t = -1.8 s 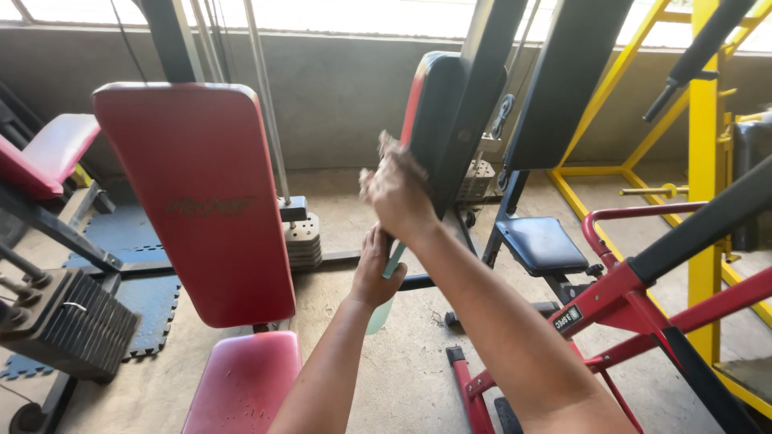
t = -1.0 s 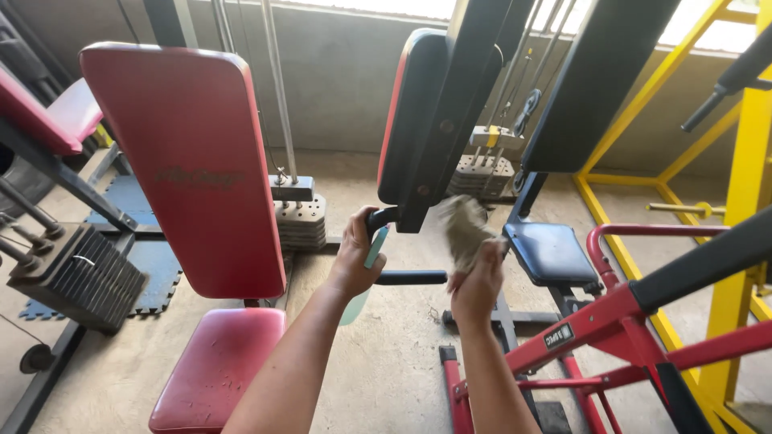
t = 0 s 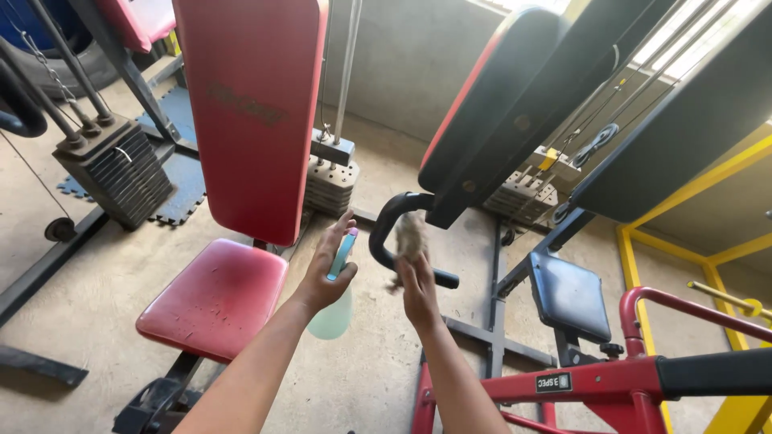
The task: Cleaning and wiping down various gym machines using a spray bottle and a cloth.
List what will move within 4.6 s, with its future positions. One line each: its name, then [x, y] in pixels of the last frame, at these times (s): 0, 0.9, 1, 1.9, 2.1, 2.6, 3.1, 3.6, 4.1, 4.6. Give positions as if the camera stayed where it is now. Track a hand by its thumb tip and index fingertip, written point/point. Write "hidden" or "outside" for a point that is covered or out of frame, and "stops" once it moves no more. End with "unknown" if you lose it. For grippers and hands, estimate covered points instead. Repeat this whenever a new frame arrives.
pale green spray bottle: [335, 289] [339, 263] [340, 260] [342, 266] [345, 266] [336, 285] [296, 303] [291, 313] [314, 293] [400, 200]
frayed gray-brown cloth: [410, 241] [434, 281] [437, 278] [394, 287] [405, 277] [417, 292] [399, 202] [381, 212] [375, 247] [467, 237]
left hand: [349, 266]/[350, 209] [368, 245]/[364, 194] [371, 246]/[361, 197] [371, 247]/[360, 207] [373, 244]/[362, 202] [348, 266]/[345, 217] [315, 281]/[326, 253] [307, 292]/[314, 262] [329, 269]/[338, 237] [428, 163]/[439, 148]
right hand: [409, 257]/[404, 248] [435, 308]/[417, 276] [438, 296]/[437, 266] [389, 299]/[397, 290] [395, 278]/[402, 278] [416, 296]/[410, 291] [373, 226]/[357, 202] [380, 233]/[385, 225] [372, 261]/[371, 250] [481, 249]/[464, 223]

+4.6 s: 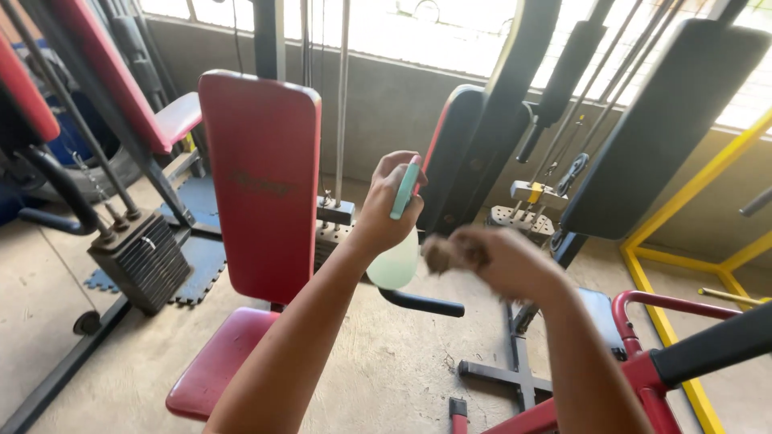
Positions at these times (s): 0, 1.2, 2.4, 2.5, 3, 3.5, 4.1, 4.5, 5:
pale green spray bottle: [396, 229] [416, 267] [410, 249] [412, 249] [405, 262] [404, 262] [406, 263] [402, 261] [379, 249]
frayed gray-brown cloth: [456, 253] outside outside outside outside [495, 35] [472, 94] [510, 9] [435, 134]
left hand: [414, 197]/[421, 184] [445, 233]/[424, 197] [431, 242]/[406, 207] [434, 240]/[409, 208] [430, 237]/[404, 204] [431, 229]/[402, 196] [432, 231]/[404, 198] [428, 231]/[400, 200] [390, 235]/[391, 208]
right hand: [469, 262]/[451, 243] outside outside outside outside [454, 76]/[550, 21] [456, 119]/[451, 90] [444, 56]/[477, 10] [416, 161]/[424, 120]

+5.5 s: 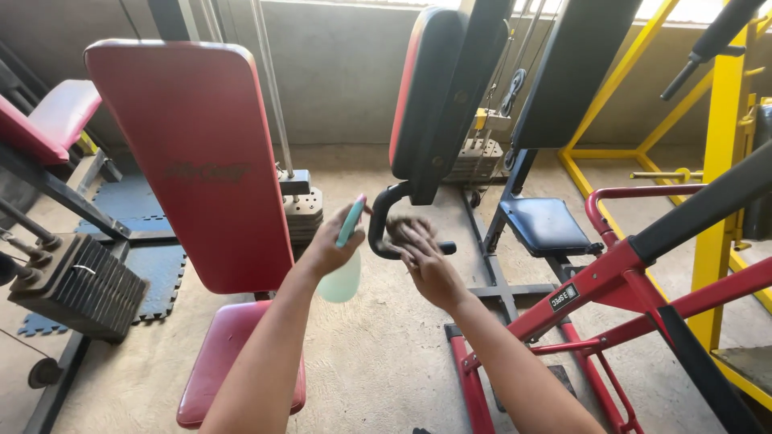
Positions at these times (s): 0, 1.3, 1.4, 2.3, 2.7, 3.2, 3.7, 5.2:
pale green spray bottle: [344, 251] [253, 318] [238, 296] [191, 314] [207, 274] [256, 206] [271, 209] [285, 228]
frayed gray-brown cloth: [410, 234] [245, 187] [223, 95] [207, 111] [221, 188] [268, 61] [138, 58] [340, 266]
left hand: [365, 233]/[370, 205] [262, 292]/[254, 275] [245, 269]/[235, 253] [198, 279]/[185, 263] [210, 249]/[194, 230] [265, 186]/[255, 170] [277, 194]/[259, 182] [282, 216]/[271, 218]
right hand: [405, 250]/[393, 234] [256, 173]/[264, 212] [233, 110]/[227, 114] [192, 139]/[175, 102] [222, 215]/[195, 191] [264, 78]/[252, 53] [141, 68]/[118, 40] [336, 261]/[326, 265]

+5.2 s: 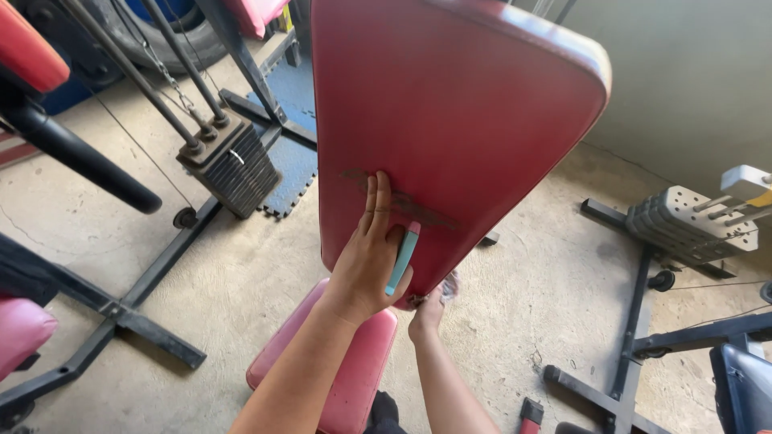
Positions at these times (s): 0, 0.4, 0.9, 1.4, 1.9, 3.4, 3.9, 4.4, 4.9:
pale green spray bottle: [401, 265] [376, 270] [309, 312] [313, 301] [336, 289] [299, 318] [300, 312] [308, 289] [320, 264]
frayed gray-brown cloth: [442, 289] [407, 303] [454, 215] [491, 82] [399, 219] [330, 231] [346, 251] outside outside
left hand: [406, 249]/[393, 241] [385, 263]/[384, 235] [327, 287]/[332, 264] [333, 261]/[336, 253] [353, 276]/[335, 248] [312, 306]/[303, 276] [314, 301]/[309, 269] [325, 270]/[320, 243] [335, 255]/[328, 226]
right hand: [440, 282]/[429, 276] [415, 295]/[399, 282] [497, 213]/[490, 209] [435, 136]/[475, 95] [384, 254]/[378, 217] [327, 256]/[316, 234] [342, 273]/[331, 250] [342, 16]/outside [364, 7]/outside

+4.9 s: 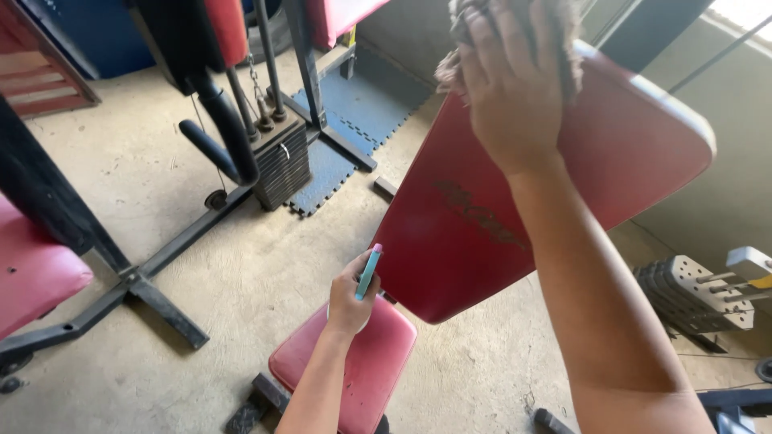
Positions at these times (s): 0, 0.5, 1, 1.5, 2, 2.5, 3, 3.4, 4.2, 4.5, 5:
pale green spray bottle: [363, 285] [378, 287] [345, 326] [332, 346] [331, 350] [321, 335] [312, 331] [303, 333] [259, 359] [245, 361] [226, 375]
frayed gray-brown cloth: [507, 42] [394, 116] [390, 231] [370, 298] [375, 374] [404, 308] [360, 369] [379, 287] [342, 310] [343, 281] [289, 316]
left hand: [379, 277]/[374, 248] [388, 278]/[382, 247] [355, 316]/[350, 297] [349, 337]/[331, 319] [342, 346]/[333, 320] [337, 332]/[331, 311] [324, 330]/[325, 311] [316, 336]/[317, 313] [275, 351]/[277, 336] [259, 354]/[262, 335] [240, 366]/[244, 349]
right hand: [474, 69]/[472, 36] [377, 143]/[383, 120] [370, 252]/[373, 251] [364, 310]/[353, 293] [369, 409]/[356, 377] [392, 313]/[398, 303] [342, 397]/[346, 365] [361, 301]/[366, 284] [326, 329]/[327, 305] [325, 282]/[327, 279] [265, 331]/[264, 330]

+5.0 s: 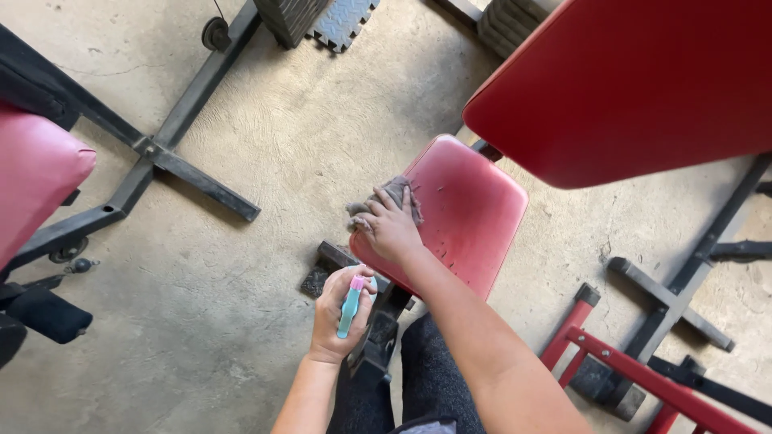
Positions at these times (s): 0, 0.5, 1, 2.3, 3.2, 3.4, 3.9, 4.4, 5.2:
pale green spray bottle: [352, 304] [368, 340] [370, 355] [371, 403] [326, 421] [328, 422] [320, 433] outside outside
frayed gray-brown cloth: [386, 205] [418, 296] [412, 318] [406, 332] [407, 385] [419, 369] outside outside outside
left hand: [364, 290]/[368, 273] [385, 339]/[388, 308] [385, 366]/[398, 330] [381, 408]/[387, 375] outside/[365, 407] outside/[366, 411] outside/[356, 419] outside outside
right hand: [361, 225]/[357, 221] [400, 327]/[391, 305] [402, 329]/[402, 331] [376, 360]/[390, 325] [398, 408]/[399, 391] [398, 389]/[402, 359] outside/[406, 421] outside outside

